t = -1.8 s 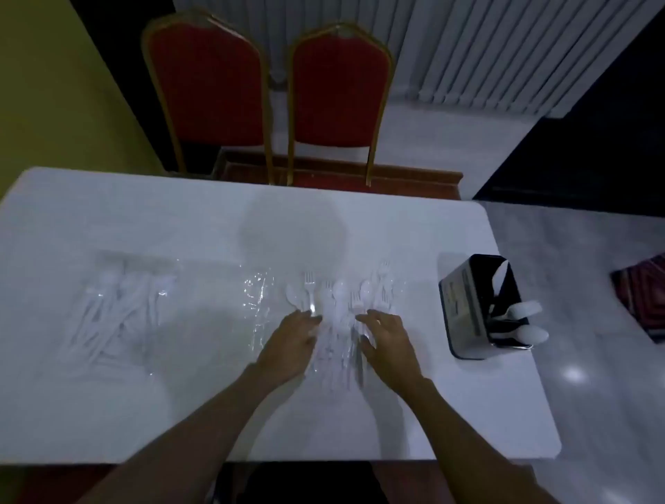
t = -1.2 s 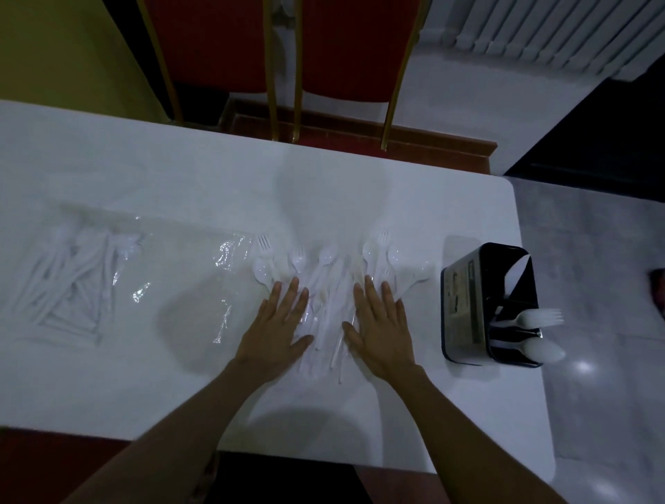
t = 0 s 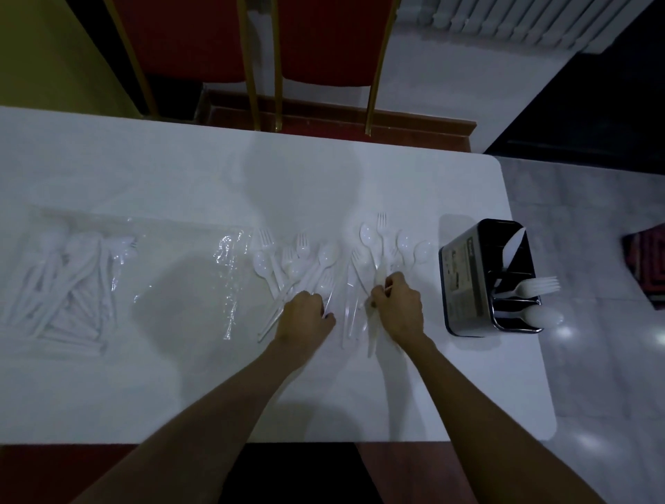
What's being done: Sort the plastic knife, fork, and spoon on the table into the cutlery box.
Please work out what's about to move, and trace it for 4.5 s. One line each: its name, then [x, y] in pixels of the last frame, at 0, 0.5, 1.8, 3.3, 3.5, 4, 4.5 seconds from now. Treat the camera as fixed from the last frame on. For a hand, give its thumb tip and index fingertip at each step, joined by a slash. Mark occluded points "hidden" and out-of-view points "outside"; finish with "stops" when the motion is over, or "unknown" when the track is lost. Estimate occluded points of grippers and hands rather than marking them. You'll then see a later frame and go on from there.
bunch of white plastic knives: hidden [314, 295] [314, 297] [331, 284] [326, 286] [321, 287] [494, 168]
bunch of white plastic knives: [362, 283] [353, 293] [343, 288] [389, 275] [394, 277] [417, 261] [627, 184]
left hand: [328, 312]/[318, 317] [314, 326]/[310, 319] [312, 325]/[305, 316] [339, 308]/[333, 305] [332, 313]/[325, 304] [325, 308]/[320, 311] [511, 209]/[505, 204]
right hand: [378, 285]/[383, 291] [344, 301]/[357, 309] [322, 300]/[338, 297] [373, 277]/[382, 277] [374, 283]/[383, 277] [398, 264]/[408, 276] [603, 194]/[608, 202]

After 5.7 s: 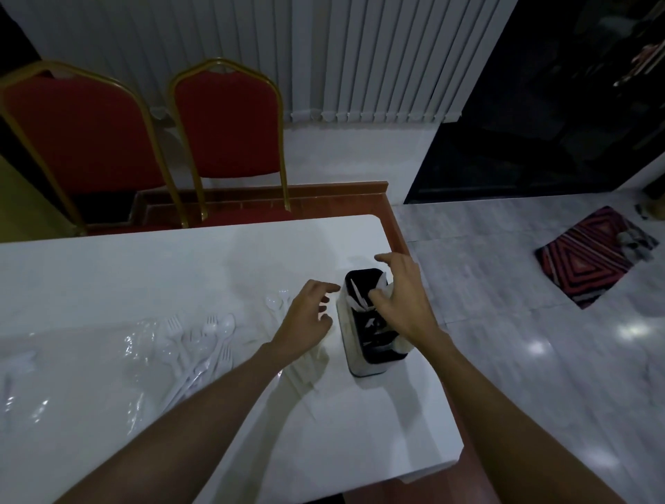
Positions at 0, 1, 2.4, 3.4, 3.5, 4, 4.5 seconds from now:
bunch of white plastic knives: hidden hidden [233, 334] [261, 345] [258, 347] [225, 367] [229, 364]
bunch of white plastic knives: hidden hidden hidden [293, 345] [288, 349] [266, 362] [298, 342]
left hand: [322, 315]/[337, 290] [246, 349]/[245, 360] [230, 348]/[232, 345] [269, 351]/[264, 355] [264, 355]/[261, 362] [235, 370]/[233, 375] [238, 378]/[237, 380]
right hand: [376, 290]/[378, 258] [292, 350]/[297, 344] [279, 351]/[283, 352] [291, 365]/[299, 362] [286, 368]/[298, 368] [265, 382]/[273, 385] [301, 368]/[299, 358]

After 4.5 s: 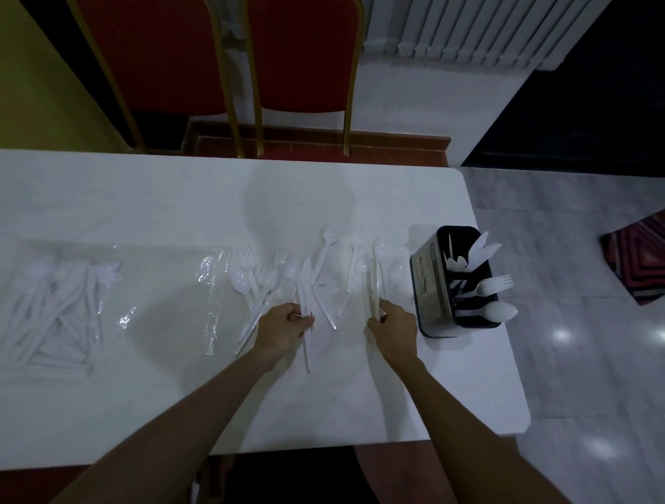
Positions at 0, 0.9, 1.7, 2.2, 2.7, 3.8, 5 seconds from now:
bunch of white plastic knives: [306, 303] [301, 303] [458, 230] [474, 248] [467, 251] hidden hidden
bunch of white plastic knives: [374, 293] [379, 307] [503, 238] [493, 247] [482, 253] hidden hidden
left hand: [313, 319]/[310, 320] [308, 313]/[299, 322] [462, 247]/[460, 246] [468, 257]/[467, 247] [430, 235]/[448, 223] [280, 329]/[268, 324] [256, 316]/[238, 314]
right hand: [373, 319]/[370, 308] [361, 328]/[369, 331] [477, 256]/[490, 256] [475, 267]/[484, 261] [500, 232]/[497, 206] [320, 321]/[319, 300] [321, 293]/[331, 289]

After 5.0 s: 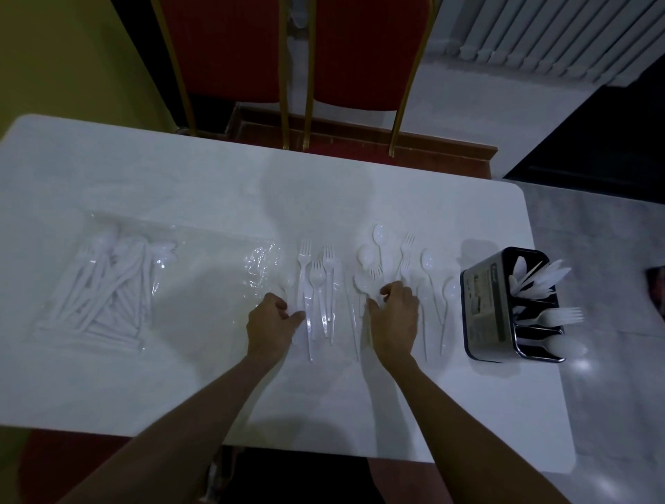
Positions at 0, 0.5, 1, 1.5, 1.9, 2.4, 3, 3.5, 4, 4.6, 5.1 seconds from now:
white plastic knife: hidden [306, 321] [304, 318] [301, 300] [426, 210] [540, 255] [534, 277] hidden hidden hidden hidden
bunch of white plastic knives: hidden [354, 294] [354, 298] [377, 289] [571, 222] [587, 276] [551, 275] hidden hidden hidden hidden
left hand: [303, 314]/[286, 310] [301, 329]/[291, 323] [308, 325]/[305, 326] [308, 320]/[304, 308] [439, 229]/[435, 224] [536, 273]/[529, 272] [509, 287]/[529, 264] [339, 287]/[346, 276] [296, 311]/[292, 313] [296, 309]/[291, 309] [300, 303]/[296, 301]
right hand: [370, 299]/[380, 296] [346, 301]/[352, 309] [345, 306]/[354, 319] [363, 313]/[374, 316] [529, 235]/[531, 233] [571, 282]/[567, 290] [558, 287]/[546, 282] [429, 275]/[420, 264] [365, 320]/[365, 320] [357, 326]/[364, 324] [373, 312]/[378, 318]

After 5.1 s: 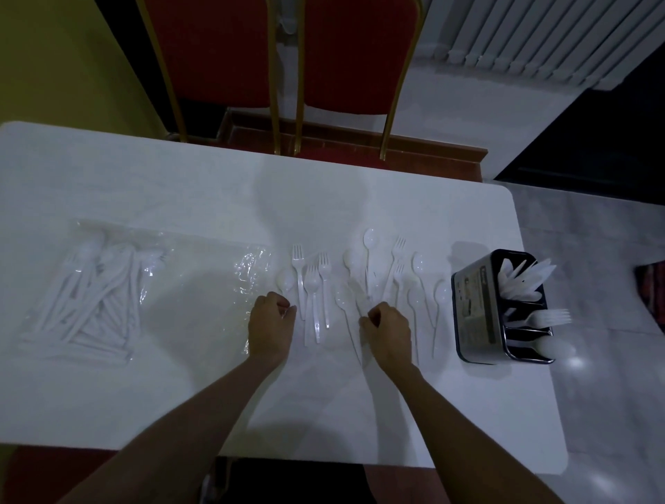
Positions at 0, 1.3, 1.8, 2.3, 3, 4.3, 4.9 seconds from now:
bunch of white plastic forks: [300, 275] [302, 279] [310, 287] [310, 297] [453, 228] [525, 319] [525, 319]
bunch of white plastic forks: [363, 301] [379, 305] [377, 298] [380, 302] [543, 254] [545, 296] [539, 305]
left hand: [291, 309]/[287, 307] [305, 295]/[296, 293] [324, 305]/[305, 311] [312, 310]/[304, 310] [461, 257]/[451, 254] [473, 313]/[502, 296] [327, 313]/[315, 319]
right hand: [365, 316]/[370, 322] [377, 319]/[387, 326] [373, 314]/[384, 322] [373, 314]/[381, 317] [528, 269]/[538, 273] [557, 307]/[560, 277] [402, 303]/[395, 297]

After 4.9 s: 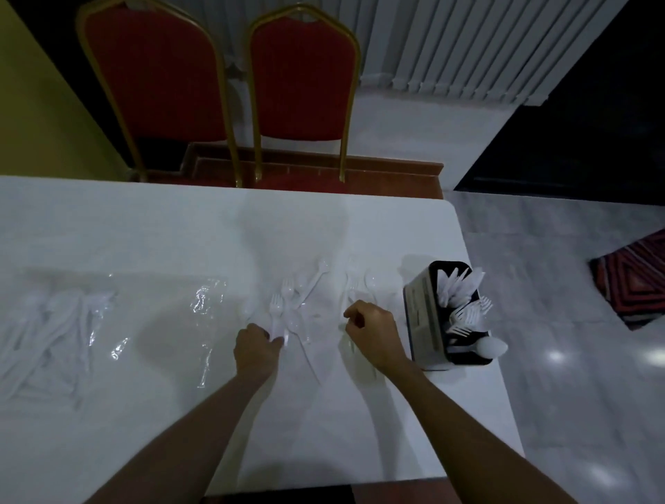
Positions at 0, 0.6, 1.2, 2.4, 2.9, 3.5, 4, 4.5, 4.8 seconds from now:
bunch of white plastic forks: [279, 312] [279, 312] [281, 312] [350, 249] [455, 296] [453, 313] [462, 319] stops
bunch of white plastic forks: [350, 289] [343, 281] [354, 298] [444, 279] [486, 300] [479, 317] [477, 310] stops
white plastic spoon: [247, 313] [247, 313] [247, 313] [247, 313] [247, 313] [247, 313] [246, 316] [244, 319] [281, 315]
left hand: [282, 338]/[271, 345] [276, 323]/[271, 327] [292, 332]/[277, 331] [362, 283]/[356, 277] [459, 316]/[452, 314] [428, 321]/[446, 310] [325, 315]/[334, 305] [248, 347]/[232, 348] [288, 338]/[286, 349]
right hand: [351, 321]/[345, 316] [341, 303]/[352, 292] [350, 322]/[356, 323] [415, 295]/[420, 299] [469, 314]/[483, 316] [475, 338]/[481, 297] [385, 305]/[379, 298] [369, 344]/[398, 331] [370, 338]/[377, 333]

